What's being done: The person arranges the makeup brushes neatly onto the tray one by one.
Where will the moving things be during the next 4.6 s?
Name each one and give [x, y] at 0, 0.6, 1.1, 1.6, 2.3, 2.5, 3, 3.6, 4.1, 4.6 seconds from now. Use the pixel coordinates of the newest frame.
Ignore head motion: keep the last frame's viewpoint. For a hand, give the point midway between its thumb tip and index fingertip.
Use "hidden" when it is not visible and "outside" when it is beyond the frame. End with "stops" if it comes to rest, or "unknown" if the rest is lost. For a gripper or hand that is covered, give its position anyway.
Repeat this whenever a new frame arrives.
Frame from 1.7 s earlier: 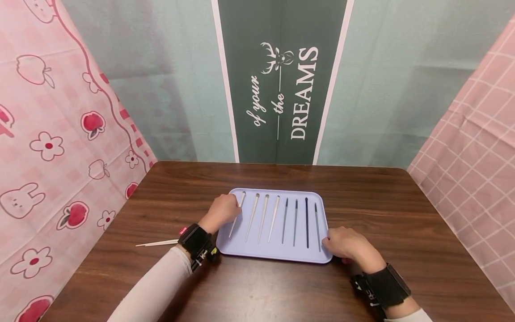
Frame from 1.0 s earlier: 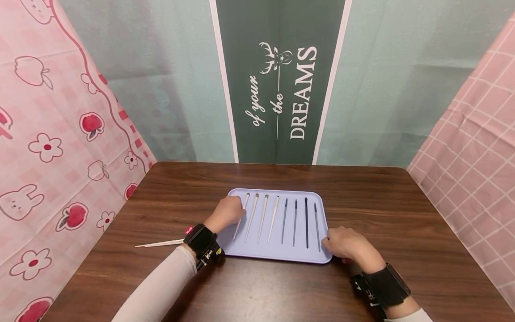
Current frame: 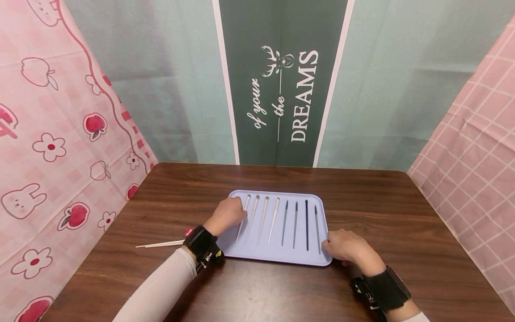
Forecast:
thin white fine-tipped makeup brush: [161, 243] [161, 243] [161, 243] [161, 243] [161, 243] [161, 243] [176, 239] [177, 236] [181, 229] [190, 224]
left hand: [245, 215] [231, 216] [213, 220] [196, 227] [178, 238] [175, 241] [175, 244] [176, 241] [184, 233] [192, 227]

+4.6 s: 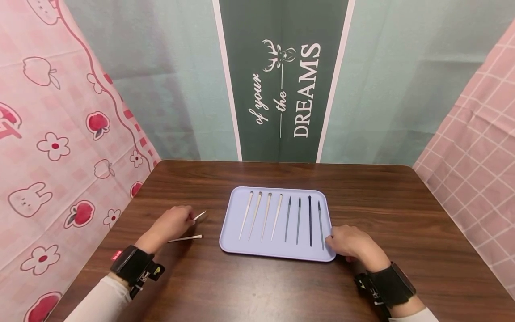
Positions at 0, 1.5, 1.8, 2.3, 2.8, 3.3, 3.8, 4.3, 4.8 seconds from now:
thin white fine-tipped makeup brush: [189, 223] [221, 218] [226, 216] [233, 215] [239, 213] stops
left hand: [195, 224] [228, 209] [231, 208] [237, 207] [241, 207] [243, 209] [243, 210] [241, 208] [222, 208]

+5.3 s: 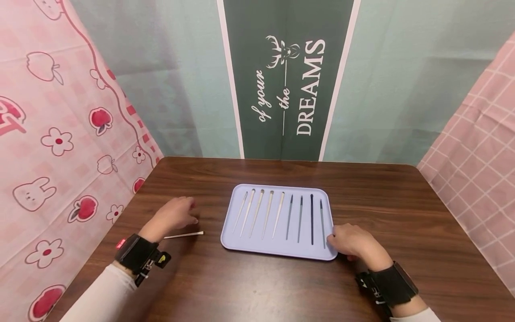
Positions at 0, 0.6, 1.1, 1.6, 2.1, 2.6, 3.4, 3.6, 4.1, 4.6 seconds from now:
white flat-tipped makeup brush: [180, 235] [180, 235] [180, 235] [182, 237] [182, 231] [199, 220] [229, 210] [233, 210] [233, 210] hidden
left hand: [198, 217] [185, 234] [184, 238] [184, 240] [186, 235] [204, 220] [231, 211] [234, 210] [236, 210] unknown

